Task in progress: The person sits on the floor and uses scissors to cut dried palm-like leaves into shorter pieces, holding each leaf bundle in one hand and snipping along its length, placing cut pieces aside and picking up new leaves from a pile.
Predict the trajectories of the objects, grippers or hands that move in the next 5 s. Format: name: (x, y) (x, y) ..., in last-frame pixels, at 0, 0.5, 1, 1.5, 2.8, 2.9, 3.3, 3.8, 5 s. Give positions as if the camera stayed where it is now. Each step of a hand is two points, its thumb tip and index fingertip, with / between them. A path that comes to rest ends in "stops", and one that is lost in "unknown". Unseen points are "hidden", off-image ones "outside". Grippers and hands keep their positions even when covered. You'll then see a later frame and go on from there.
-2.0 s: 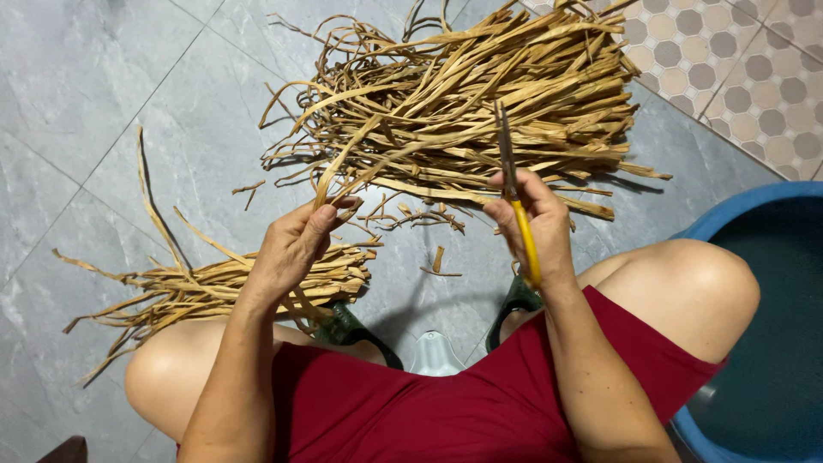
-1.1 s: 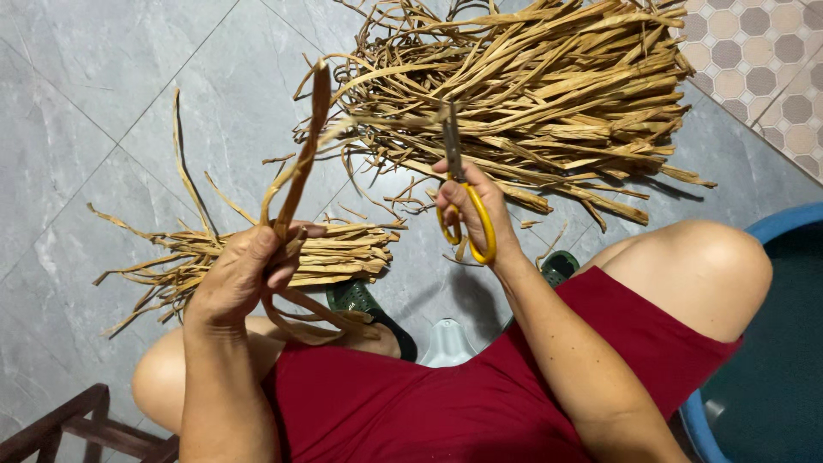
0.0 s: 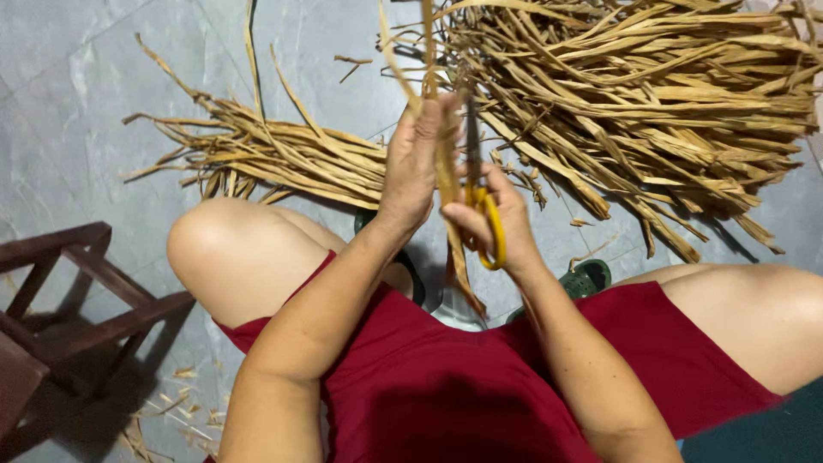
yellow-handled scissors: (476, 186) (614, 132) (596, 143) (734, 184) outside outside outside outside (781, 156)
thin bunch of dried leaves: (437, 129) (489, 177) (285, 139) (327, 157) hidden hidden hidden hidden hidden
bunch of broad dried leaves: hidden hidden hidden hidden (546, 211) (568, 202) (562, 191) (648, 149) (545, 92)
left hand: (429, 110)/(454, 104) (491, 196)/(500, 190) (267, 105)/(283, 110) (340, 148)/(290, 175) (588, 232)/(601, 229) (601, 218)/(618, 210) (591, 206)/(596, 201) (665, 180)/(673, 149) (595, 70)/(582, 80)
right hand: (447, 208)/(462, 170) (587, 131)/(605, 114) (577, 143)/(588, 128) (708, 188)/(731, 171) outside outside outside outside (729, 136)/(753, 124)

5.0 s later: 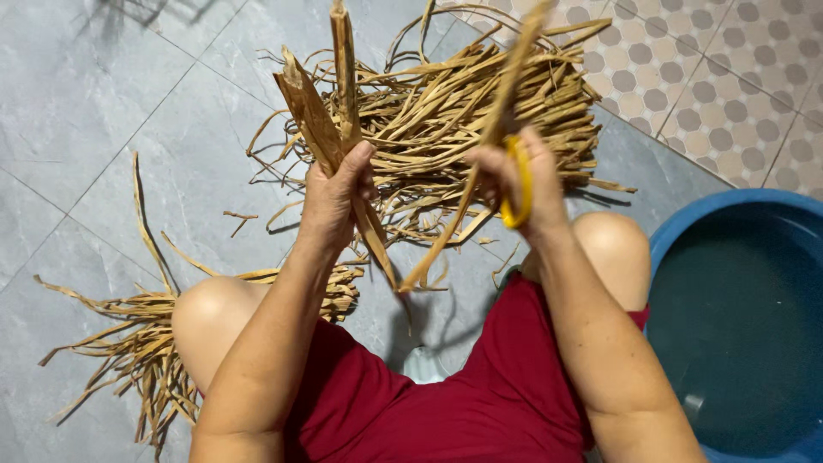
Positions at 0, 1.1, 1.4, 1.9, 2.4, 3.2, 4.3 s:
yellow-handled scissors: (517, 148) (444, 202) (443, 205) (435, 212) (436, 212) (455, 186) (537, 156)
bunch of broad dried leaves: (347, 180) (388, 192) (394, 197) (386, 200) (386, 200) (401, 212) (390, 221)
left hand: (370, 152)/(372, 160) (396, 168)/(403, 158) (404, 172)/(405, 161) (395, 172)/(399, 164) (397, 173)/(399, 164) (413, 189)/(424, 183) (400, 191)/(405, 202)
right hand: (478, 152)/(491, 137) (412, 227)/(437, 164) (413, 224)/(429, 173) (401, 234)/(415, 179) (406, 224)/(415, 189) (424, 206)/(437, 172) (493, 175)/(507, 138)

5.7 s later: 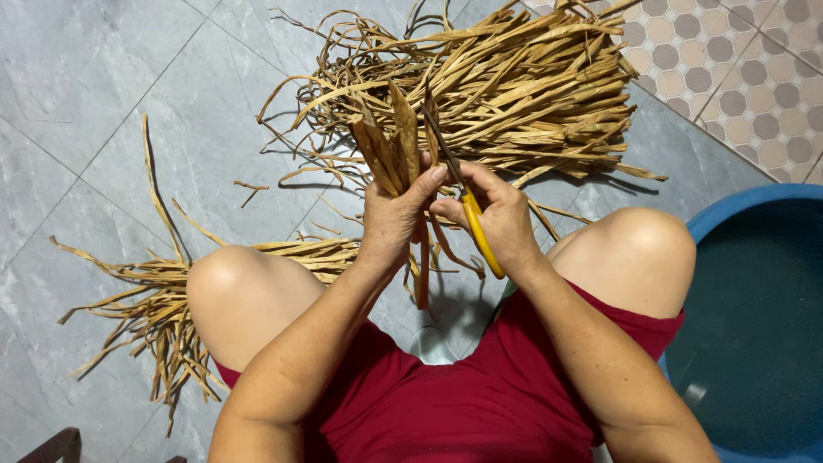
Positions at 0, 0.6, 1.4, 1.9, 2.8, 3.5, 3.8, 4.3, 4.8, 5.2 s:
yellow-handled scissors: (465, 190) (471, 190) (487, 178) (514, 155) (492, 170) (508, 160) (506, 161) (505, 159) (506, 159) (476, 179)
bunch of broad dried leaves: (409, 193) (408, 196) (432, 214) (440, 211) (449, 216) (437, 218) (423, 211) (425, 194) (431, 208) (402, 193)
left hand: (436, 172)/(429, 160) (437, 181)/(433, 172) (455, 197)/(462, 185) (451, 196)/(464, 173) (474, 214)/(475, 193) (448, 188)/(466, 185) (429, 170)/(433, 175) (458, 190)/(452, 184) (457, 198)/(456, 194) (418, 165)/(423, 159)
right hand: (434, 205)/(444, 170) (439, 203)/(448, 174) (453, 190)/(469, 154) (477, 176)/(488, 142) (457, 188)/(475, 144) (473, 182)/(480, 144) (469, 187)/(480, 145) (470, 176)/(484, 138) (470, 174)/(490, 135) (449, 203)/(460, 155)

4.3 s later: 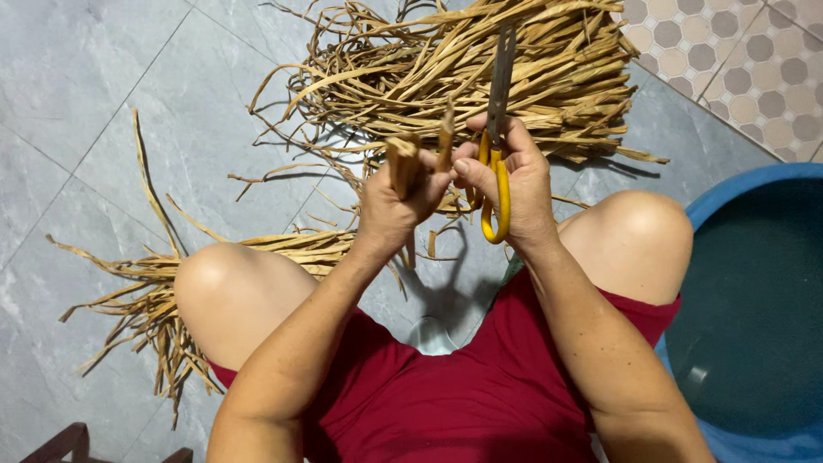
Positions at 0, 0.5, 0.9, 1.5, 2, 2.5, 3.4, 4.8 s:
yellow-handled scissors: (495, 144) (497, 144) (467, 166) (453, 184) (465, 170) (491, 151) (449, 190) (478, 156)
bunch of broad dried leaves: (414, 183) (421, 197) (391, 182) (388, 181) (383, 184) (418, 186) (389, 182) (434, 191)
left hand: (448, 178)/(442, 172) (448, 186)/(447, 182) (406, 153)/(412, 146) (407, 153)/(406, 140) (403, 157)/(408, 152) (447, 184)/(430, 167) (412, 156)/(410, 147) (457, 192)/(445, 164)
right hand: (460, 163)/(474, 123) (460, 161)/(480, 119) (439, 191)/(450, 141) (422, 205)/(433, 154) (432, 191)/(442, 144) (454, 166)/(473, 132) (411, 211)/(428, 157) (445, 170)/(462, 134)

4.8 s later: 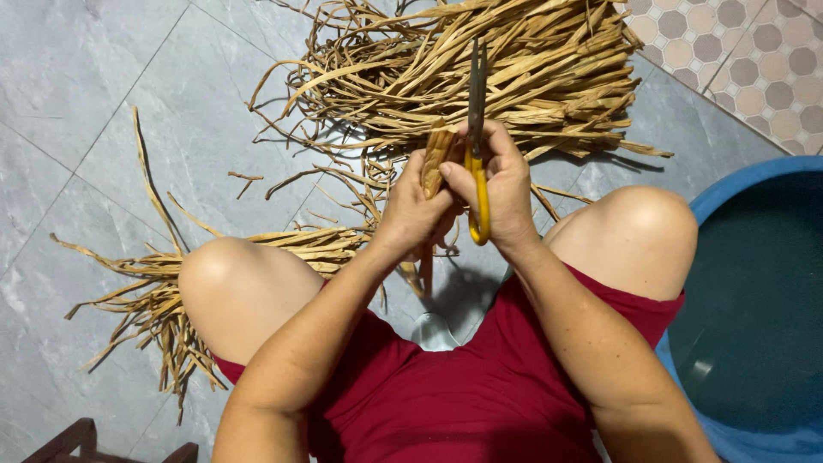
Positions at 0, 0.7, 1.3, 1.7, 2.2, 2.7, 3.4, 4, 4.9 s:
yellow-handled scissors: (477, 152) (504, 134) (484, 149) (453, 178) (444, 182) (444, 185) (459, 161) (449, 163) (462, 155)
bunch of broad dried leaves: (433, 186) (383, 179) (414, 186) (393, 177) (389, 177) (390, 177) (405, 182) (409, 177) (419, 183)
left hand: (456, 188)/(445, 159) (386, 133)/(391, 133) (433, 162)/(430, 155) (407, 145)/(404, 136) (402, 146)/(402, 143) (398, 141)/(399, 138) (414, 151)/(419, 144) (412, 149)/(432, 108) (426, 163)/(442, 163)
right hand: (444, 166)/(461, 129) (472, 167)/(476, 129) (450, 166)/(467, 123) (419, 210)/(447, 142) (415, 212)/(438, 148) (411, 200)/(421, 152) (429, 187)/(443, 144) (422, 196)/(441, 138) (439, 179)/(455, 130)

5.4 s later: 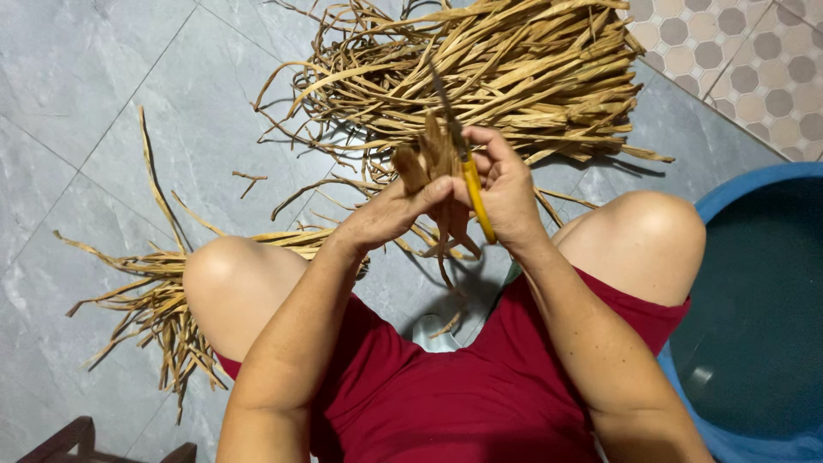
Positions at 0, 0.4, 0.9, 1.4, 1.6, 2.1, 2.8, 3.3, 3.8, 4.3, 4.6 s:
yellow-handled scissors: (465, 157) (470, 163) (565, 128) (573, 147) (531, 162) (484, 208) (476, 200) (506, 194) (520, 185) (497, 192) (480, 196)
bunch of broad dried leaves: (437, 184) (437, 188) (501, 154) (435, 143) (370, 126) (329, 139) (342, 184) (356, 192) (363, 193) (364, 190) (375, 189)
left hand: (445, 184)/(462, 171) (458, 218)/(461, 204) (456, 178)/(445, 149) (390, 99)/(407, 86) (290, 46)/(303, 31) (274, 48)/(302, 39) (366, 161)/(386, 172) (382, 172)/(393, 186) (392, 191)/(385, 205) (388, 185)/(388, 193) (392, 188)/(392, 173)
right hand: (446, 182)/(459, 134) (448, 202)/(448, 145) (507, 136)/(539, 104) (502, 175)/(532, 142) (489, 187)/(499, 164) (462, 226)/(466, 212) (457, 232)/(455, 181) (475, 207)/(485, 174) (488, 201)/(502, 169) (467, 221)/(498, 163) (455, 208)/(480, 160)

